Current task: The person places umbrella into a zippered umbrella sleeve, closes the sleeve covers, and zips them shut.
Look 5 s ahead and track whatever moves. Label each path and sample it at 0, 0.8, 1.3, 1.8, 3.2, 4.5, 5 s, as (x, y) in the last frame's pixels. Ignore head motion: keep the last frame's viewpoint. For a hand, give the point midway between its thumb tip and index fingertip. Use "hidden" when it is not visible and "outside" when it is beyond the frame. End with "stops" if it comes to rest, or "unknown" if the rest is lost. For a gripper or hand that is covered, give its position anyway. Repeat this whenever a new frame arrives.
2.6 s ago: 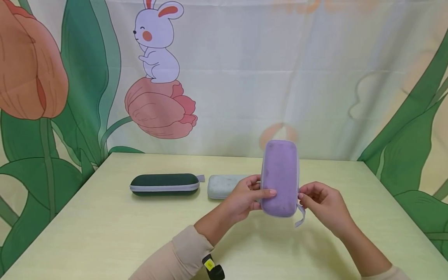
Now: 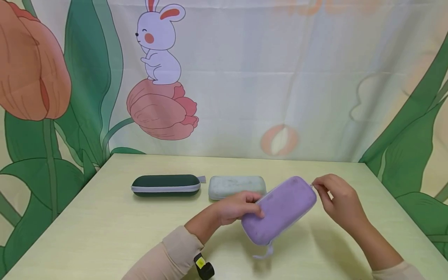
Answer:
purple zippered umbrella case: (279, 210) (280, 185) (270, 180) (264, 179) (260, 178) (269, 183) (274, 190)
left hand: (257, 203) (243, 177) (234, 166) (236, 167) (237, 165) (251, 178) (256, 185)
right hand: (300, 182) (303, 180) (291, 189) (282, 196) (279, 192) (280, 184) (285, 178)

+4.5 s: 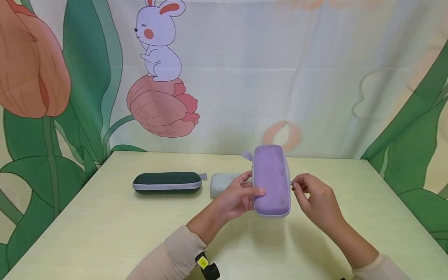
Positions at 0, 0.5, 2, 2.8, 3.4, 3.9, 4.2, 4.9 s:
purple zippered umbrella case: (271, 180) (275, 187) (273, 180) (269, 174) (269, 179) (268, 191) (266, 201) (270, 203)
left hand: (253, 175) (257, 182) (245, 176) (231, 166) (232, 169) (233, 173) (233, 175) (238, 182)
right hand: (281, 181) (287, 175) (297, 170) (295, 175) (296, 181) (296, 183) (287, 191) (294, 195)

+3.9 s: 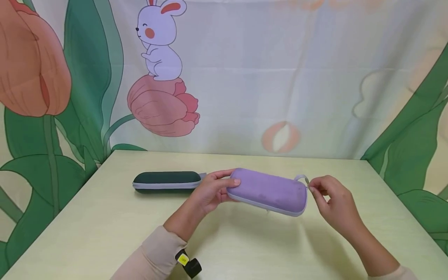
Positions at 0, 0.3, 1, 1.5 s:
purple zippered umbrella case: (267, 191) (266, 201) (270, 202) (286, 203)
left hand: (233, 172) (233, 175) (238, 182) (253, 184)
right hand: (296, 183) (287, 191) (294, 195) (301, 199)

